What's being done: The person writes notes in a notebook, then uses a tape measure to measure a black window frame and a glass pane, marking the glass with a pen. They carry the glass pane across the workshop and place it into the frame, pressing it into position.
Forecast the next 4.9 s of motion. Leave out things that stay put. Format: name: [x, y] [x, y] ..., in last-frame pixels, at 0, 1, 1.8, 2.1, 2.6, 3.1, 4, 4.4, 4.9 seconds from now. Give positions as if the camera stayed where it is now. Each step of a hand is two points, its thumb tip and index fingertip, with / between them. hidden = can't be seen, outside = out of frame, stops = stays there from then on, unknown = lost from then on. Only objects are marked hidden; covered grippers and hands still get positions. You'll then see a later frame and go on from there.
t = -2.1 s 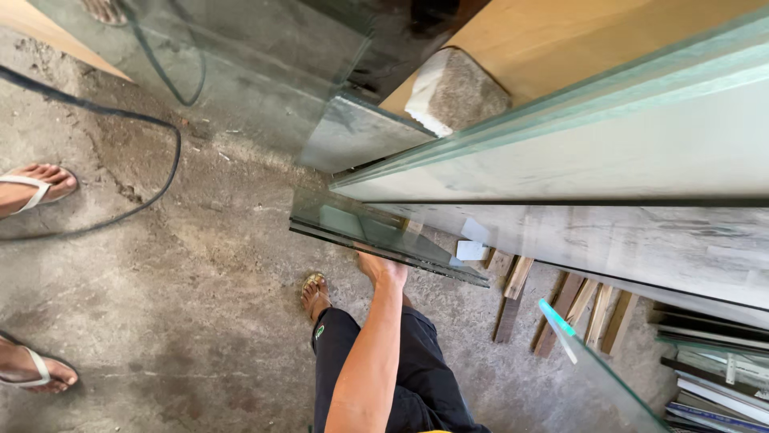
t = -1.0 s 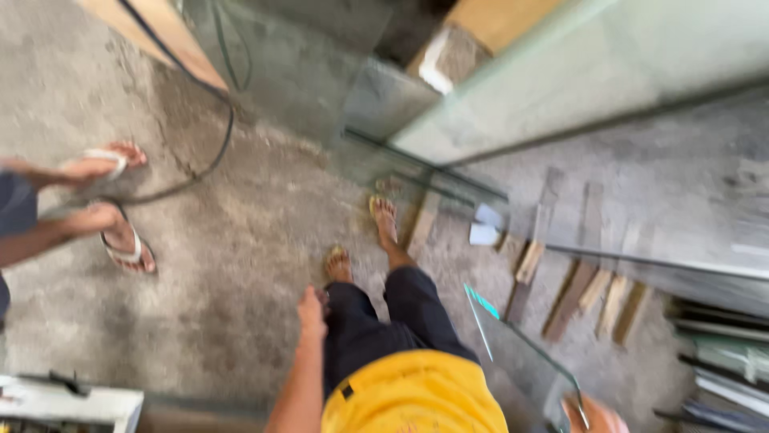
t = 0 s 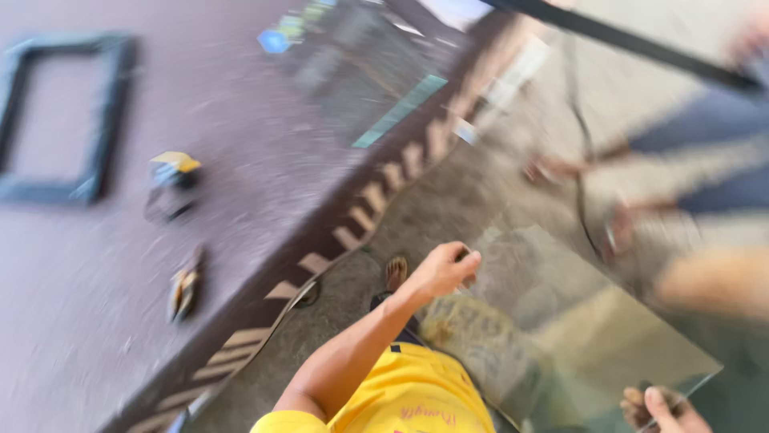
clear glass pane with an angled edge: [577, 331] [280, 178] [276, 165] [275, 163] [279, 164] [276, 163] [283, 172] [282, 169] [212, 210]
left hand: [477, 257]/[472, 270] [202, 202]/[215, 205] [194, 120]/[193, 121] [224, 91]/[226, 92] [245, 83]/[244, 85] [246, 88]/[242, 89] [246, 85]/[245, 86] [246, 85]/[247, 87] [124, 144]/[121, 170]
right hand: [647, 379]/[646, 384] [317, 108]/[325, 115] [345, 173]/[341, 177] [352, 189]/[345, 191] [356, 199]/[347, 200] [356, 205]/[346, 206] [360, 202]/[349, 205] [361, 201]/[351, 204] [315, 201]/[307, 207]

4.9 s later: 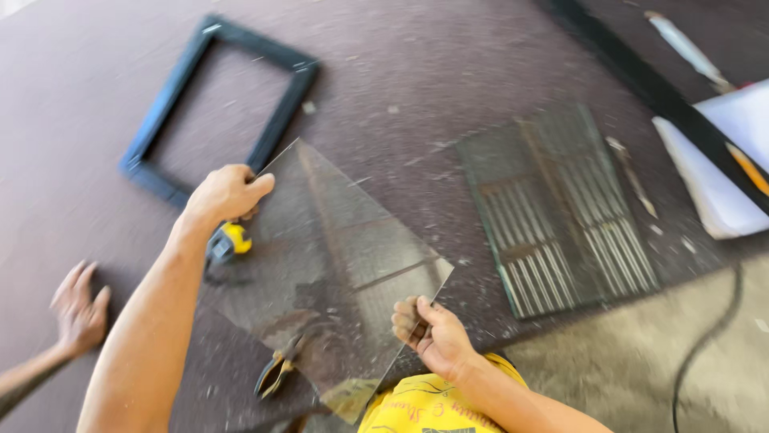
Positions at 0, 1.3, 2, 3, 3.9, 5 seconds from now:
clear glass pane with an angled edge: [324, 277] [298, 222] [330, 147] [277, 184] [328, 217] [302, 233]
black rectangular window frame: [220, 114] [220, 114] [220, 114] [307, 205] [299, 207] [299, 207]
yellow and gray tape measure: [228, 242] hidden [166, 327] stops
left hand: [269, 180]/[255, 197] [178, 203]/[202, 214] [215, 264]/[180, 254] [303, 306]/[277, 296] [297, 302]/[268, 296] [300, 307]/[271, 299]
right hand: [426, 301]/[416, 304] [396, 254]/[381, 233] [397, 179]/[412, 161] [325, 167]/[319, 154] [370, 175]/[363, 167] [336, 211]/[329, 193]

